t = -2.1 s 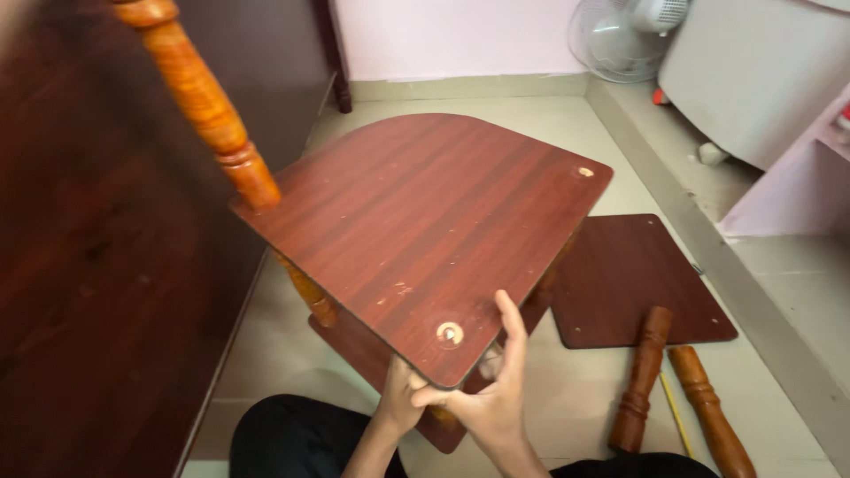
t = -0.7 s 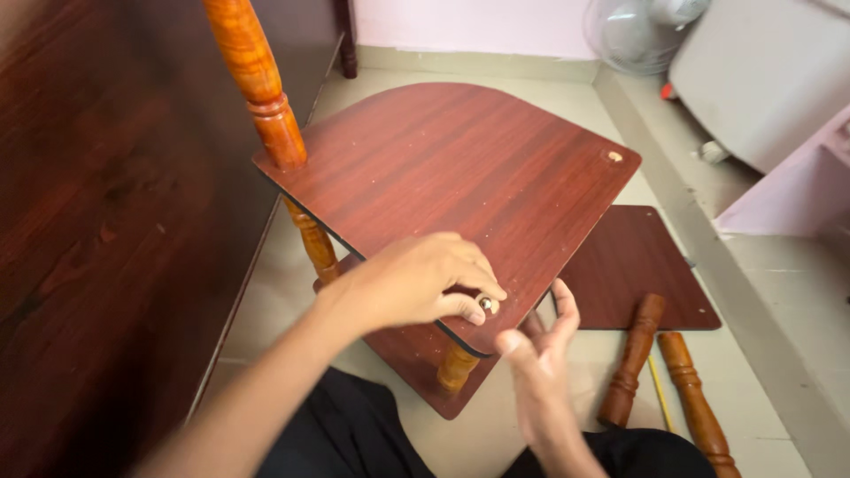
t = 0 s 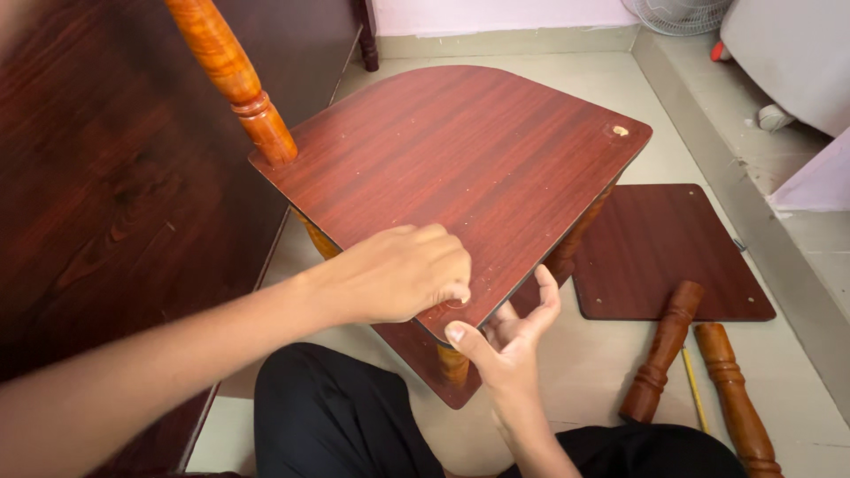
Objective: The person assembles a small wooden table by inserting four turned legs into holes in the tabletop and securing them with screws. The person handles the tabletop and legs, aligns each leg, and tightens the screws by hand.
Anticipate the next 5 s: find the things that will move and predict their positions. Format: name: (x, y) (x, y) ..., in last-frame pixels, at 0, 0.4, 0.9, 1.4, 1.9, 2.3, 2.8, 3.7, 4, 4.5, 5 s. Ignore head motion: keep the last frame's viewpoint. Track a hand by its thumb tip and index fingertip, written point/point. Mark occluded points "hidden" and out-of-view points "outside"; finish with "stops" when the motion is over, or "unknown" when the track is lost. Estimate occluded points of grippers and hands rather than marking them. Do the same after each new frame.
orange turned wooden leg: (232, 73) (232, 73) (209, 9) outside outside outside outside outside outside outside (646, 329)
left hand: (458, 289)/(450, 282) (222, 169)/(202, 160) (331, 166)/(311, 134) (312, 125)/(310, 88) (278, 69)/(275, 37) (308, 73)/(284, 42) (303, 106)/(301, 66) (328, 73)/(289, 62) (290, 105)/(285, 68) (371, 38)/outside (468, 275)/(468, 238)
right hand: (459, 329)/(536, 271) (554, 219)/(605, 177) outside outside outside outside outside outside outside (478, 50)/outside (608, 350)/(618, 354)

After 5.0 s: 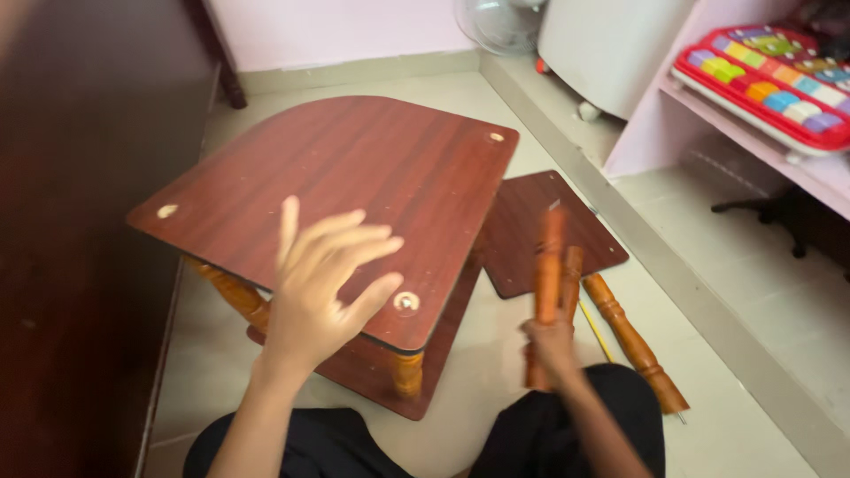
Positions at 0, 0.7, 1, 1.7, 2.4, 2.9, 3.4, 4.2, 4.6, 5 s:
rounded wooden tabletop panel: (348, 199) (347, 205) (356, 205) (338, 167) stops
orange turned wooden leg: (547, 292) (511, 348) (453, 360) stops
left hand: (401, 283)/(393, 249) (371, 345)/(361, 306) (372, 304)/(376, 282) (331, 183)/(333, 165) (349, 193)/(347, 177) (353, 190)/(351, 176) (353, 193)/(351, 178) (344, 202)/(344, 184) (340, 206)/(345, 190) (343, 208)/(346, 193)
right hand: (522, 321)/(530, 322) (491, 366)/(522, 360) (456, 290)/(488, 252) (410, 310)/(420, 303) (439, 299)/(429, 300) (418, 304)/(431, 297) (412, 324)/(422, 297) (413, 313)/(428, 310) (418, 313)/(405, 310) (416, 313)/(417, 314)

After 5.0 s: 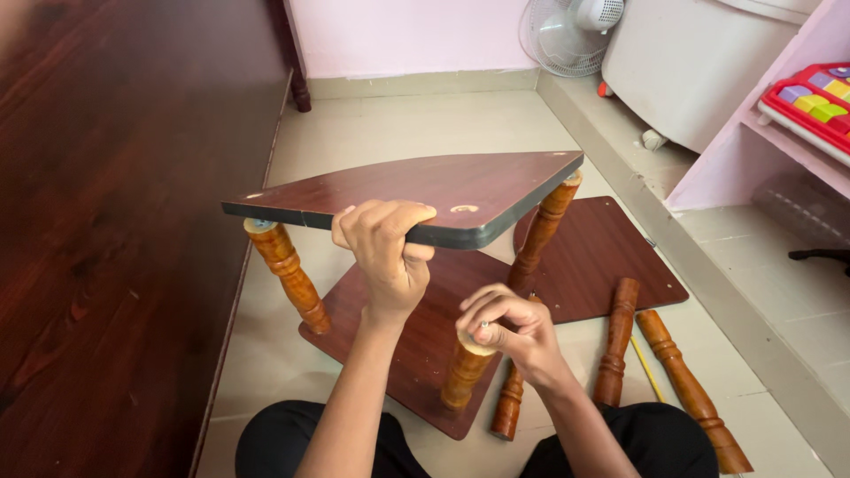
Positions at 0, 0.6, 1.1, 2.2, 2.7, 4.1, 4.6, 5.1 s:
left hand: (426, 225)/(430, 211) (431, 227)/(433, 214) (440, 222)/(439, 205) (450, 230)/(445, 204) (449, 231)/(445, 206) (452, 240)/(446, 207) stops
right hand: (476, 332)/(476, 334) (482, 332)/(508, 314) (478, 314)/(510, 311) (512, 334)/(497, 321) (486, 314)/(521, 315) (489, 325)/(496, 311) (516, 317)/(520, 302) (494, 324)/(514, 315)

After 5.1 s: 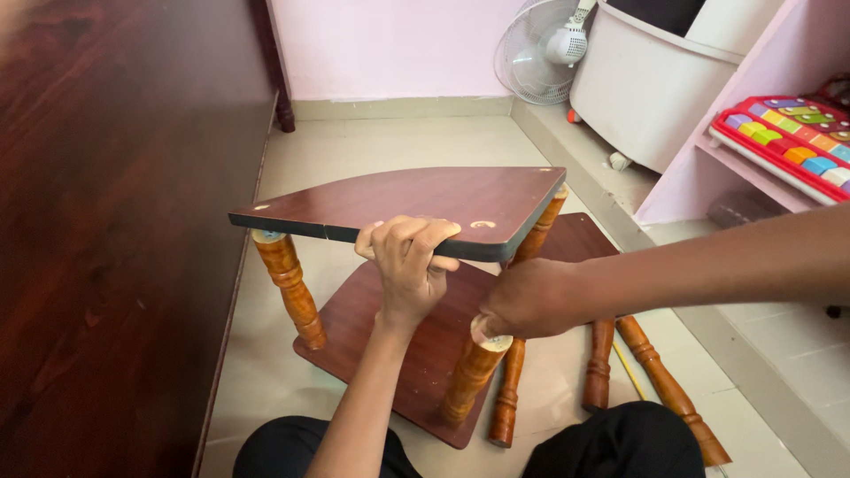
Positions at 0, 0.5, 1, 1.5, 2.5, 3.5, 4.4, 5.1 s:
metal screw: (490, 332) (489, 331) (489, 330) (494, 326) (511, 313) (493, 324) (487, 333) (492, 333)
right hand: (493, 331)/(510, 322) (506, 339)/(498, 330) (514, 339)/(518, 330) (501, 342)/(507, 330) (522, 328)/(498, 315) (497, 327)/(490, 325) (508, 337)/(503, 324) (509, 330)/(507, 316)

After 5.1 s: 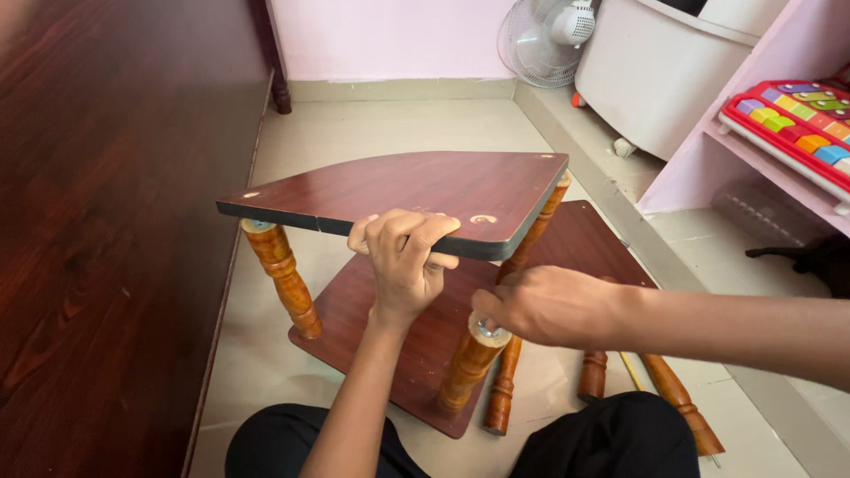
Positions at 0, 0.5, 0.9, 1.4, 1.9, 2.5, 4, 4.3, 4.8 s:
rounded wooden tabletop panel: (412, 193) (415, 190) (410, 191) (409, 191) (421, 189) (423, 187) (440, 217) stops
left hand: (454, 238)/(453, 224) (455, 242)/(452, 223) (455, 243)/(452, 226) (453, 240)/(454, 225) (449, 238)/(450, 222) (446, 240)/(447, 225) (491, 328)/(482, 317) (490, 335)/(481, 322) (492, 353)/(455, 317)
right hand: (506, 322)/(505, 308) (517, 327)/(490, 303) (498, 323)/(515, 311) (514, 315)/(512, 305) (493, 323)/(501, 305) (485, 322)/(498, 302) (519, 251)/(496, 244) (513, 250)/(491, 246) (517, 266)/(495, 260)

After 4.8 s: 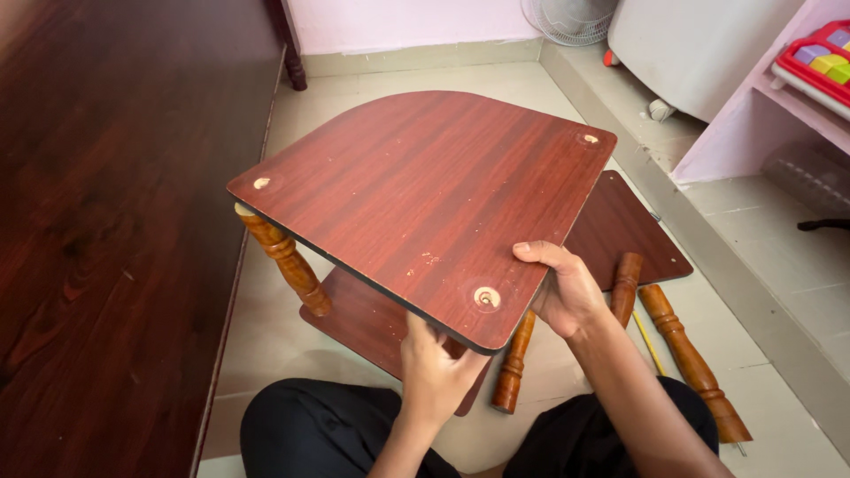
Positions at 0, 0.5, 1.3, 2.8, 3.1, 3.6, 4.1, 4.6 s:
rounded wooden tabletop panel: (428, 199) (427, 197) (442, 196) (401, 191) stops
orange turned wooden leg: (514, 356) (514, 356) (524, 339) (529, 365) stops
brown turned wooden leg: (623, 295) (623, 295) (623, 295) (578, 91) (574, 88) (514, 154) (500, 118) (514, 111)
left hand: (492, 335)/(456, 298) (466, 336)/(374, 291) (456, 332)/(390, 277) (493, 317)/(471, 279) (495, 317)/(464, 266) (509, 260)/(487, 198) (527, 229)/(493, 180) (519, 232)/(525, 186)
right hand: (522, 246)/(502, 238) (536, 259)/(513, 243) (515, 329)/(532, 324) (529, 194)/(514, 162) (512, 213)/(503, 184) (600, 160)/outside outside outside

